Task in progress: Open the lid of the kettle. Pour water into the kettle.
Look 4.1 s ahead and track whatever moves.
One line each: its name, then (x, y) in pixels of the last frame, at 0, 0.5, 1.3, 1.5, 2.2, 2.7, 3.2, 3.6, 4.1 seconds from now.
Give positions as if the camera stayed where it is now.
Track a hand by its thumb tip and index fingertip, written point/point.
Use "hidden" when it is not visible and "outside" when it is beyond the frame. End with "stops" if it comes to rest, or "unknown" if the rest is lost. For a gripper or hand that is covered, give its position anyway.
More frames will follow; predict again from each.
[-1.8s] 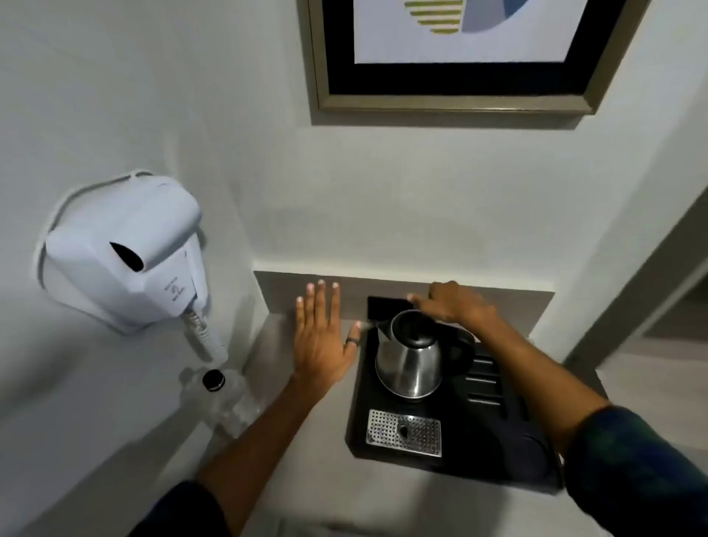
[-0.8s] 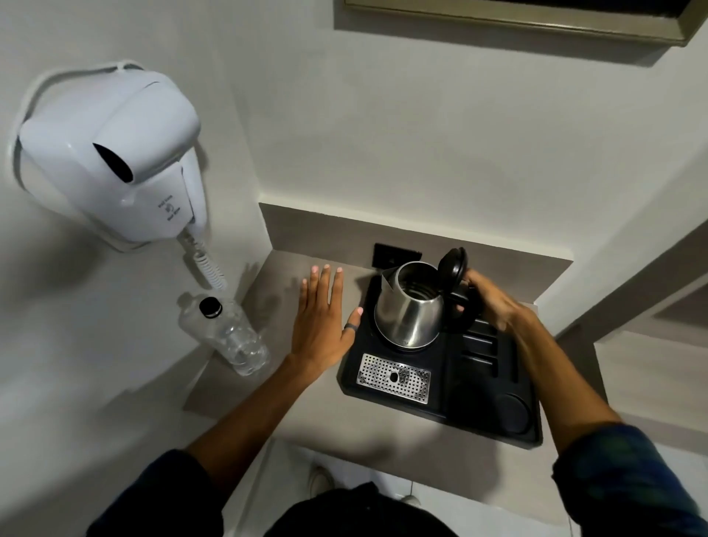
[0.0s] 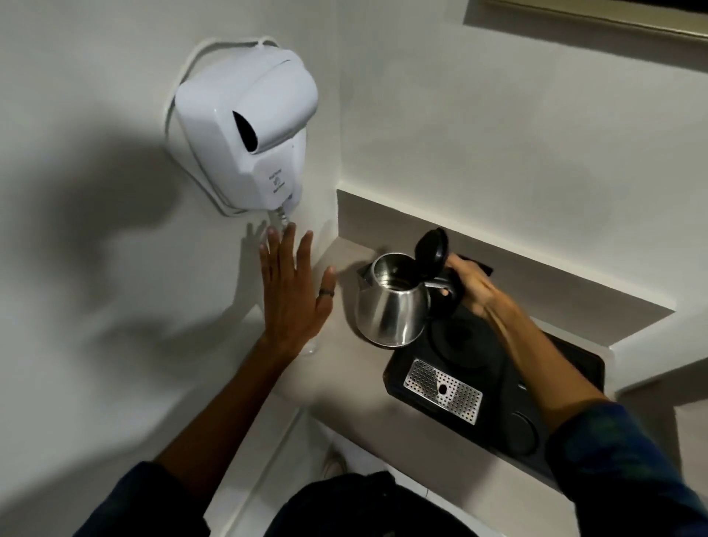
stainless steel kettle with black lid and handle: (394, 302) (353, 306) stops
clear plastic water bottle: (298, 312) (298, 312) (298, 312) (298, 312) (300, 309) (288, 328) (284, 320) stops
black bottle cap: (286, 280) (286, 280) (340, 370) (337, 378) stops
left hand: (328, 266)/(305, 233) (286, 290)/(282, 267) (342, 376)/(338, 363) (341, 382)/(330, 363) (326, 312)/(285, 287) (313, 335)/(299, 282) (308, 329)/(298, 286) (308, 330)/(298, 290) (315, 327)/(304, 281)
right hand: (433, 257)/(431, 270) (385, 271)/(387, 270) (365, 282)/(384, 245) stops

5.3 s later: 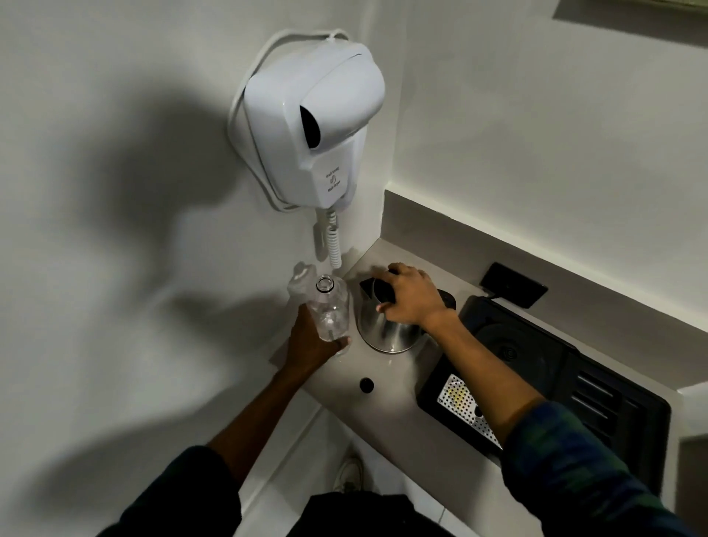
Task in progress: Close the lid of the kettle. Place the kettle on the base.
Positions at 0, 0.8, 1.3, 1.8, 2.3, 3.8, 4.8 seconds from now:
stainless steel kettle with black lid and handle: (389, 317) (389, 313) (389, 313) (389, 313) (389, 313) (531, 342) (542, 343)
black bottle cap: (366, 385) (381, 363) (325, 282) stops
left hand: (349, 341)/(330, 308) (392, 364)/(390, 353) (336, 285)/(319, 268) (369, 297)/(327, 256) (462, 157)/(442, 87) (491, 303)/(485, 274) (483, 318)/(479, 292)
right hand: (380, 309)/(374, 271) (395, 324)/(406, 288) (392, 325)/(406, 287) (396, 321)/(409, 282) (480, 230)/(482, 230) (593, 345)/(591, 350) (601, 347)/(601, 355)

